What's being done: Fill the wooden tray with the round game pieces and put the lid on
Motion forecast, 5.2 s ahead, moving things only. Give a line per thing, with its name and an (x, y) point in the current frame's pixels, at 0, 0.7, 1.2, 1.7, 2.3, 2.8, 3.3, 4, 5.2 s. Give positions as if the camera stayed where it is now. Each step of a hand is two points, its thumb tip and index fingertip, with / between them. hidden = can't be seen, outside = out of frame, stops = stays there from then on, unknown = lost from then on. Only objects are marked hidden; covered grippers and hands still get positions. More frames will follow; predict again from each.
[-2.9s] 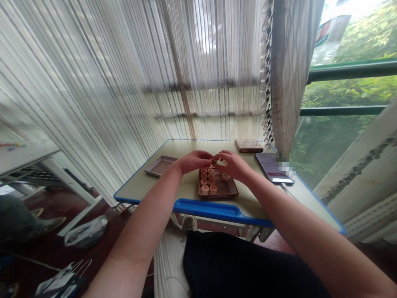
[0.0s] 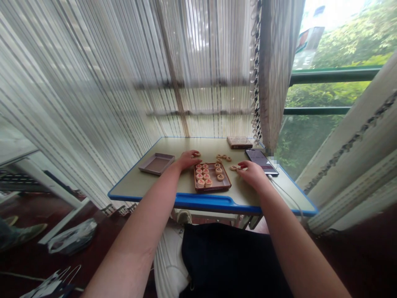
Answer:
round wooden chess piece: hidden hidden hidden hidden hidden hidden hidden (196, 152) (210, 155)
left hand: (200, 161)/(199, 153) (198, 161)/(199, 154) (204, 159)/(199, 155) (201, 154)/(200, 153) (189, 150)/(191, 150) (191, 157)/(194, 153) (195, 158)/(196, 152) (198, 157)/(196, 151) (209, 155)/(210, 152)
right hand: (239, 169)/(238, 165) (237, 169)/(233, 166) (227, 154)/(223, 153) (233, 158)/(230, 155) (229, 159)/(228, 157) (230, 158)/(227, 154) (233, 158)/(228, 154) (228, 156)/(225, 152) (213, 159)/(210, 154)

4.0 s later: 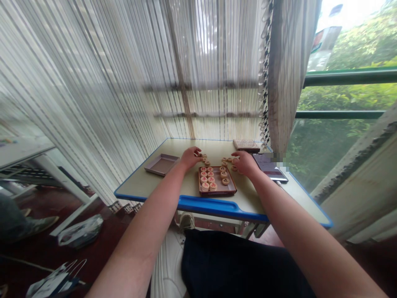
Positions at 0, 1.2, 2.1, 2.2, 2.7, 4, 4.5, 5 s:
round wooden chess piece: (200, 154) (215, 158) (225, 179) stops
left hand: (203, 160)/(201, 154) (214, 158)/(215, 155) (198, 154)/(198, 154) (198, 155)/(198, 154) (198, 155)/(198, 155) (198, 158)/(201, 155) (202, 160)/(204, 158) (201, 159)/(201, 160)
right hand: (234, 160)/(231, 155) (218, 162)/(216, 157) (227, 183)/(228, 179) (227, 183)/(227, 179) (229, 178)/(229, 174) (242, 165)/(237, 157) (242, 165)/(236, 159) (243, 166)/(240, 161)

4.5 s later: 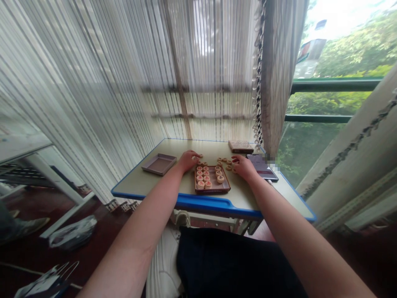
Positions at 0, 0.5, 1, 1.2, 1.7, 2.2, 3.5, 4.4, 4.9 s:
round wooden chess piece: (229, 167) (229, 167) (229, 166) (229, 166) (217, 185) (216, 184) (222, 183) stops
right hand: (236, 165)/(231, 159) (237, 165)/(234, 160) (230, 169)/(227, 166) (230, 169)/(227, 166) (221, 190)/(216, 185) (218, 187)/(215, 185) (224, 183)/(222, 186) (235, 163)/(232, 157) (226, 166)/(226, 166)

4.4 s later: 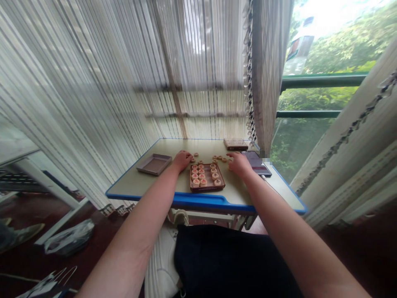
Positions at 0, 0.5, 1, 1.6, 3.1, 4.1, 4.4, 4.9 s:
round wooden chess piece: (225, 160) (222, 162) (223, 162) (223, 164) (218, 181) stops
right hand: (230, 160)/(226, 155) (221, 164)/(221, 164) (223, 165)/(222, 160) (222, 167)/(221, 164) (222, 184)/(217, 185) (227, 157)/(225, 151) (221, 161)/(218, 158) (221, 164)/(221, 162)

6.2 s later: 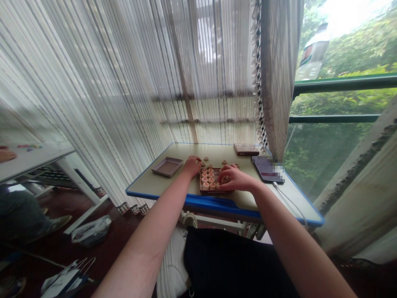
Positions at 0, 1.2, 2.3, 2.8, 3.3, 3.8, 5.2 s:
round wooden chess piece: (218, 184) (219, 187) (219, 186) (219, 187) (219, 187) (218, 183) (216, 171)
right hand: (219, 189)/(219, 184) (221, 187)/(218, 188) (219, 186)/(219, 186) (240, 168)/(238, 162) (228, 170)/(226, 168) (218, 187)/(217, 187) (214, 172)/(216, 171)

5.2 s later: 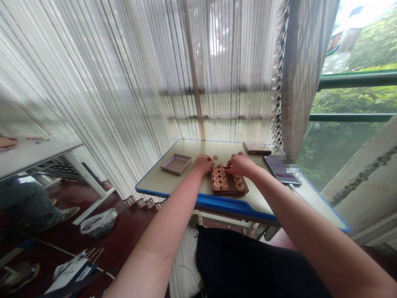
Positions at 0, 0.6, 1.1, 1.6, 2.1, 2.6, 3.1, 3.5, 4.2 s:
round wooden chess piece: hidden hidden hidden hidden hidden (214, 152) (228, 154) (229, 156) (227, 168)
left hand: (211, 162)/(211, 162) (210, 161)/(210, 158) (211, 161)/(210, 160) (209, 160)/(210, 159) (214, 155)/(210, 154) (216, 152)/(215, 150) (228, 155)/(228, 152) (228, 156)/(229, 154) (213, 148)/(213, 147)
right hand: (226, 171)/(228, 169) (240, 185)/(238, 184) (244, 184)/(240, 185) (249, 165)/(245, 158) (243, 162)/(237, 158) (239, 159)/(236, 155) (233, 159)/(228, 152) (230, 159)/(228, 156) (229, 170)/(230, 167)

